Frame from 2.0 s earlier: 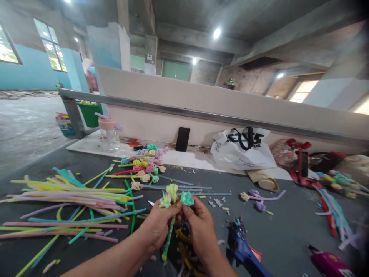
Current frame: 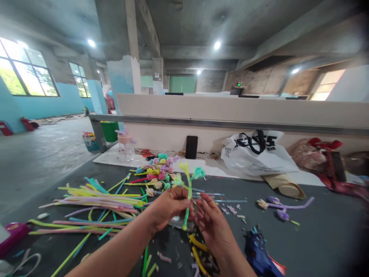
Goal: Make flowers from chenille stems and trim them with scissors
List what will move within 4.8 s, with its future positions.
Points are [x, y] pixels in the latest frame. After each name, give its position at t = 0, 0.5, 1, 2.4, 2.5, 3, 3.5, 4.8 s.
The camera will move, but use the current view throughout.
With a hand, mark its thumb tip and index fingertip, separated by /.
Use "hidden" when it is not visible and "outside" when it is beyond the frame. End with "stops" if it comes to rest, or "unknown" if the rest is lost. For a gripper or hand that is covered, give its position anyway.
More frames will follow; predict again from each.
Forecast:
green-stemmed chenille flower sprig with yellow and mint blooms: [189, 187] [167, 166] [157, 157] hidden hidden hidden hidden hidden
purple-stemmed chenille flower sprig with pink, lilac and cream blooms: hidden hidden hidden [182, 199] [183, 206] [179, 213] [164, 208] [151, 203]
right hand: [203, 203]/[204, 196] [198, 204]/[196, 199] [193, 206]/[191, 202] [193, 217]/[192, 201] [191, 219]/[189, 205] [179, 240]/[189, 200] [204, 228]/[198, 220] [204, 240]/[192, 218]

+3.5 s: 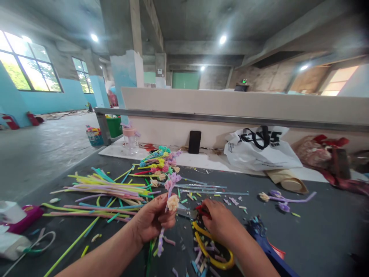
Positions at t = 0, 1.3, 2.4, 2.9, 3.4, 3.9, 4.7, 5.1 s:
purple-stemmed chenille flower sprig with pink, lilac and cream blooms: [170, 195] [158, 191] [175, 209] [180, 212] [182, 211] [174, 222] [151, 199] [153, 206]
scissors with red and yellow handles: [199, 219] [196, 221] [203, 201] [209, 199] [207, 197] [200, 201] [189, 202] [185, 203]
left hand: [169, 199]/[172, 203] [163, 187]/[170, 183] unknown
right hand: [208, 217]/[202, 209] [207, 228]/[195, 208] [190, 208]/[196, 186] [198, 203]/[202, 182] [200, 203]/[201, 183] [192, 207]/[191, 189] [196, 220]/[188, 192] [194, 224]/[184, 197]

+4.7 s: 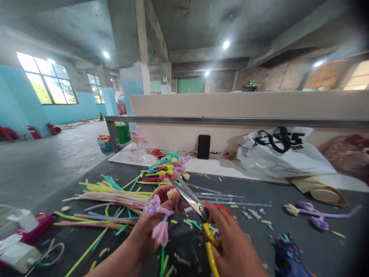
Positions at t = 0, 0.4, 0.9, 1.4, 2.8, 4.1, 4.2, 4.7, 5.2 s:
purple-stemmed chenille flower sprig with pink, lilac and cream blooms: [162, 212] [165, 221] [166, 221] [166, 221] [167, 217] [170, 217] [169, 217] [182, 240] [181, 242]
scissors with red and yellow handles: [205, 216] [200, 218] [199, 219] [199, 218] [202, 216] [208, 217] [208, 216] [213, 225] [208, 224]
left hand: [176, 201]/[172, 189] [182, 206]/[175, 191] [183, 208]/[176, 192] [184, 208]/[177, 192] [179, 201]/[173, 193] [181, 204]/[178, 194] [182, 204]/[179, 194] [196, 230]/[193, 217] [199, 231]/[195, 218]
right hand: [213, 239]/[202, 204] [211, 244]/[198, 209] [211, 246]/[197, 210] [210, 245]/[197, 212] [210, 237]/[199, 207] [209, 232]/[201, 207] [210, 231]/[202, 207] [199, 233]/[201, 208] [194, 234]/[200, 210]

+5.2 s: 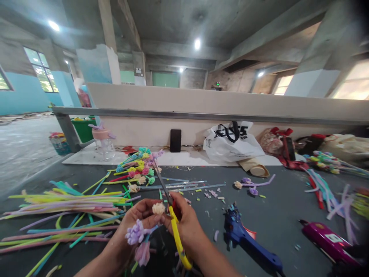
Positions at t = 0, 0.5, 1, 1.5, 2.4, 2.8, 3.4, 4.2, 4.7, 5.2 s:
purple-stemmed chenille flower sprig with pink, lilac and cream blooms: [145, 231] [135, 215] [131, 216] [131, 216] [133, 215] [134, 215] [134, 214] [142, 216] [140, 215] [126, 213]
scissors with red and yellow handles: [171, 208] [167, 204] [164, 205] [164, 206] [164, 206] [164, 208] [167, 203] [164, 207] [163, 208] [170, 206]
left hand: [162, 216]/[160, 205] [144, 195]/[140, 188] [144, 198]/[139, 188] [145, 200]/[140, 188] [144, 201]/[142, 193] [146, 202]/[141, 195] [146, 198]/[142, 190] [145, 202]/[143, 192] [148, 203]/[142, 195] [144, 197]/[142, 193]
right hand: [158, 220]/[165, 197] [168, 219]/[163, 198] [169, 223]/[162, 198] [169, 222]/[162, 199] [169, 223]/[161, 201] [170, 223]/[162, 202] [173, 222]/[165, 196] [170, 225]/[162, 201] [171, 225]/[161, 202] [172, 218]/[166, 195]

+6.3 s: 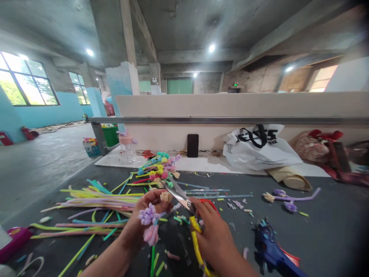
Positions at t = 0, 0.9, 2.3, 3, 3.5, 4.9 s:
purple-stemmed chenille flower sprig with pink, lilac and cream blooms: [155, 217] [158, 222] [190, 248] [167, 195] [168, 208] [164, 210]
scissors with red and yellow handles: [191, 209] [187, 213] [197, 216] [188, 211] stops
left hand: [168, 202]/[167, 194] [173, 208]/[168, 199] [182, 232]/[188, 217] [166, 196]/[165, 193] [170, 200]/[168, 198] [169, 199]/[167, 196]
right hand: [198, 225]/[189, 201] [195, 230]/[185, 207] [188, 226]/[187, 202] [190, 227]/[185, 207] [193, 231]/[185, 207] [192, 231]/[183, 205]

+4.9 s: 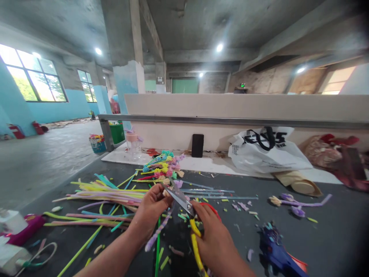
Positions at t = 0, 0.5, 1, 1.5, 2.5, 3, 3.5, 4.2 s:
purple-stemmed chenille flower sprig with pink, lilac and cream blooms: [171, 206] [175, 210] [177, 212] [176, 212] [180, 213] [179, 212] stops
scissors with red and yellow handles: [191, 212] [191, 213] [191, 214] [192, 217] [200, 210] [195, 211] [193, 213] [193, 215]
left hand: [176, 196]/[173, 193] [177, 201]/[173, 193] [180, 203]/[174, 197] [179, 204]/[174, 199] [182, 206]/[181, 193] [177, 198]/[180, 196] [177, 201]/[179, 189] [177, 200]/[178, 201]
right hand: [197, 229]/[189, 203] [198, 233]/[188, 204] [200, 236]/[188, 205] [197, 233]/[186, 206] [201, 222]/[193, 202] [198, 228]/[189, 204] [200, 233]/[189, 205] [197, 232]/[187, 207]

